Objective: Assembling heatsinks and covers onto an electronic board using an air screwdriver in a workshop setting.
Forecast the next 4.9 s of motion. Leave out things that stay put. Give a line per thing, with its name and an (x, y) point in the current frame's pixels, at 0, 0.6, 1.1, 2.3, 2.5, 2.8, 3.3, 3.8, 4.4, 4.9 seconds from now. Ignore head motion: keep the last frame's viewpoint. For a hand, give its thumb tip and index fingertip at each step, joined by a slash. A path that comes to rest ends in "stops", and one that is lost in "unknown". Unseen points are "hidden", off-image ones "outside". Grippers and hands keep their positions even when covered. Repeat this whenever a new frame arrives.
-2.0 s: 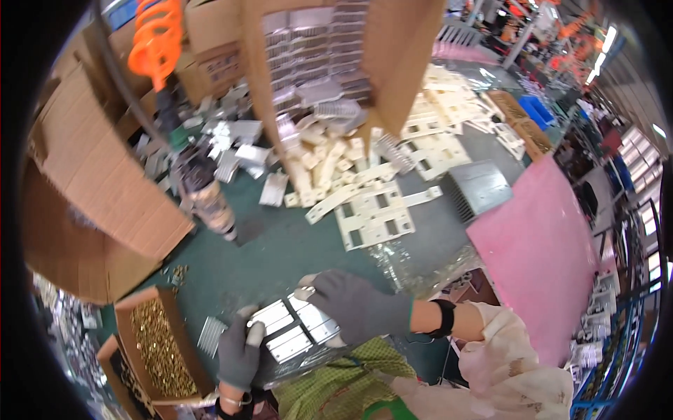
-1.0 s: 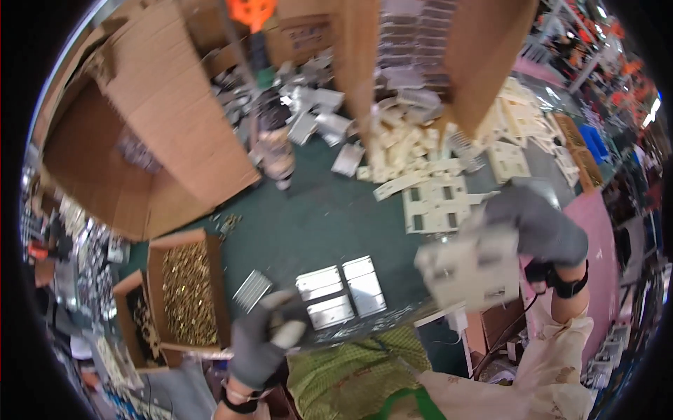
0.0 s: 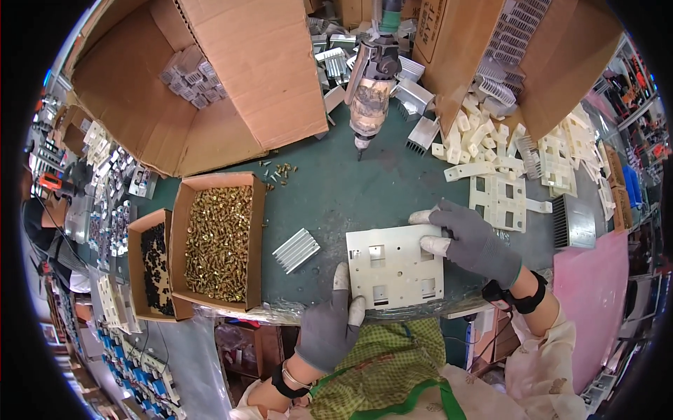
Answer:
left hand: (362, 301)/(336, 264) (364, 292)/(332, 251) (408, 268)/(370, 224) (405, 282)/(364, 226) (406, 281)/(367, 225) (402, 280)/(366, 224) (384, 264)/(366, 223) (356, 284)/(339, 245) (314, 275)/(320, 263) (283, 270)/(298, 280)
right hand: (427, 243)/(417, 219) (430, 242)/(424, 208) (429, 299)/(437, 224) (430, 302)/(424, 232) (431, 305)/(427, 229) (419, 283)/(429, 223) (342, 318)/(326, 301) (353, 284)/(347, 263) (345, 274)/(345, 246) (351, 201)/(362, 172)

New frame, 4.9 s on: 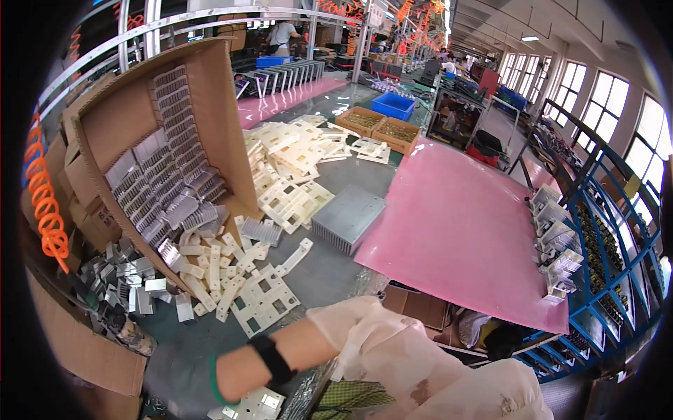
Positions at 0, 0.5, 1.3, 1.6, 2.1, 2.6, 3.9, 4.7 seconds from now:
tape-wrapped air screwdriver: (116, 322) (104, 328) (220, 408) (212, 418) (202, 368) (198, 387) (254, 394) (258, 398)
left hand: outside outside outside outside outside/(252, 413) outside/(249, 409) outside/(267, 419) outside
right hand: (192, 391)/(179, 370) (140, 370)/(132, 352) outside/(166, 388) outside/(169, 408) (214, 400)/(182, 363) (217, 412)/(186, 390) outside/(189, 389) outside/(199, 389)

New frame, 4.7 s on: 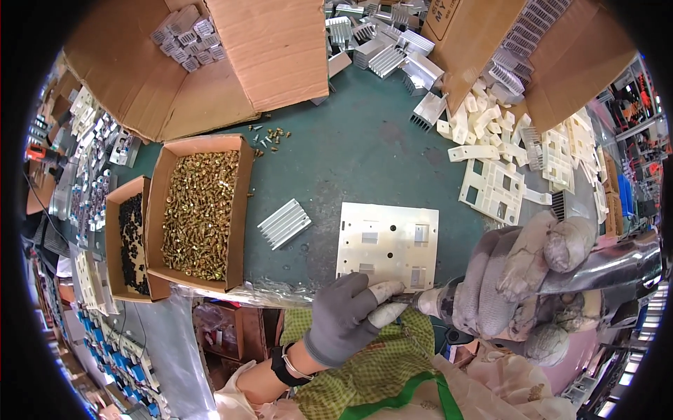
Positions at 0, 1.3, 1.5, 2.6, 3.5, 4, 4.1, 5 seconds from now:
tape-wrapped air screwdriver: (563, 299) (537, 266) (534, 272) (551, 218) (548, 220) (563, 254) (561, 285) (542, 325)
left hand: (401, 307)/(398, 286) (391, 285)/(390, 220) (390, 285)/(390, 219) (149, 258)/(141, 241) (107, 248)/(112, 237) (281, 318)/(304, 306) (349, 313)/(367, 304) (369, 306)/(394, 313)
right hand: (530, 350)/(528, 220) (464, 319)/(485, 217) (462, 317)/(474, 217) (515, 238)/(517, 173) (507, 254)/(503, 163) (542, 300)/(536, 178) (559, 349)/(536, 205) (522, 376)/(527, 228)

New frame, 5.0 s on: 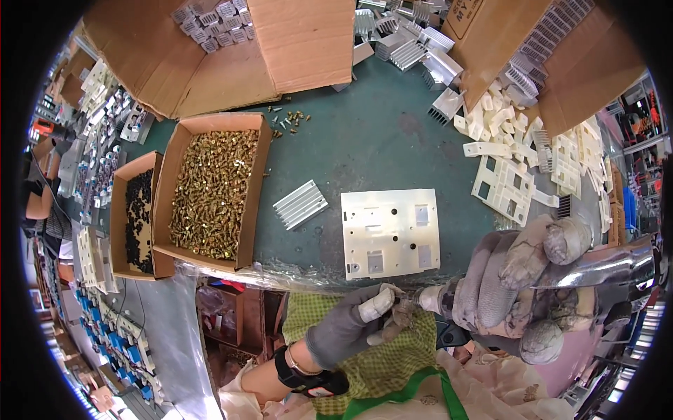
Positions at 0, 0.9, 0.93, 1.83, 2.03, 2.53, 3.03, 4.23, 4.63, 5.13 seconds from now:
tape-wrapped air screwdriver: (563, 299) (522, 274) (521, 277) (569, 300) (563, 301) (558, 304) (564, 226) (575, 295) (563, 291) (563, 300)
left hand: (383, 291)/(405, 300) (361, 261)/(402, 292) (361, 260)/(404, 290) (402, 290)/(415, 296) (405, 290)/(418, 299) (403, 288)/(425, 291) (406, 288)/(428, 279) (409, 281)/(420, 281) (404, 274)/(426, 288) (408, 283)/(424, 300)
right hand: (542, 353)/(549, 207) (454, 297)/(468, 211) (452, 301)/(466, 216) (554, 337)/(544, 252) (554, 328)/(533, 260) (566, 303)/(513, 273) (531, 233)/(527, 173) (543, 267)/(532, 193) (558, 283)/(538, 224) (558, 285)/(527, 247)

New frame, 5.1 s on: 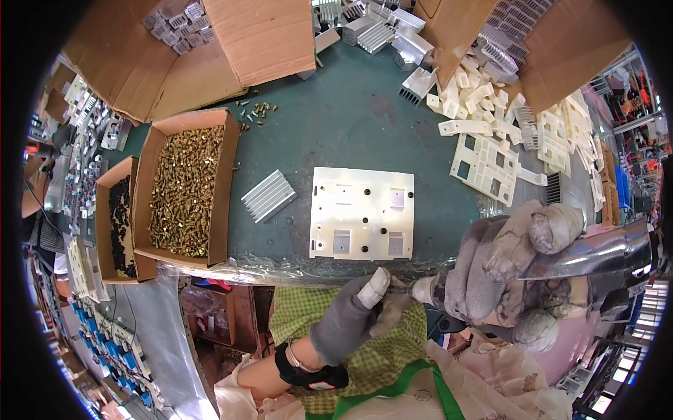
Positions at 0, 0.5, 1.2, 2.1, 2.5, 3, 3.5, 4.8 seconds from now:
tape-wrapped air screwdriver: (552, 288) (534, 265) (524, 258) (527, 261) (551, 277) (533, 180) (504, 180) (531, 254)
left hand: (382, 271)/(404, 289) (377, 284)/(400, 280) (378, 279)/(393, 283) (394, 258)/(409, 269) (391, 266)/(410, 289) (385, 273)/(409, 265) (364, 272)/(381, 277) (352, 267)/(376, 276)
right hand: (544, 270)/(503, 224) (478, 287)/(486, 198) (447, 278)/(470, 187) (457, 306)/(472, 199) (540, 333)/(548, 193) (479, 197)/(478, 106) (434, 202)/(447, 110) (517, 314)/(510, 157)

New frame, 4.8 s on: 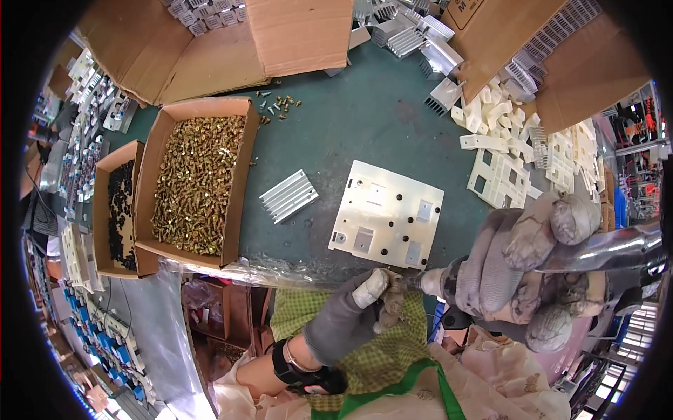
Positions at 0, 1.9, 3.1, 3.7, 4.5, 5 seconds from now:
tape-wrapped air screwdriver: (563, 281) (502, 293) (529, 292) (532, 288) (526, 289) (461, 196)
left hand: (376, 276)/(396, 285) (343, 248)/(400, 254) (367, 262)/(393, 264) (368, 261)/(394, 267) (365, 259)/(393, 256) (356, 255)/(391, 254)
right hand: (544, 329)/(557, 199) (468, 338)/(469, 171) (518, 350)/(540, 203) (515, 352)/(530, 204) (482, 344)/(485, 195) (380, 222)/(397, 105)

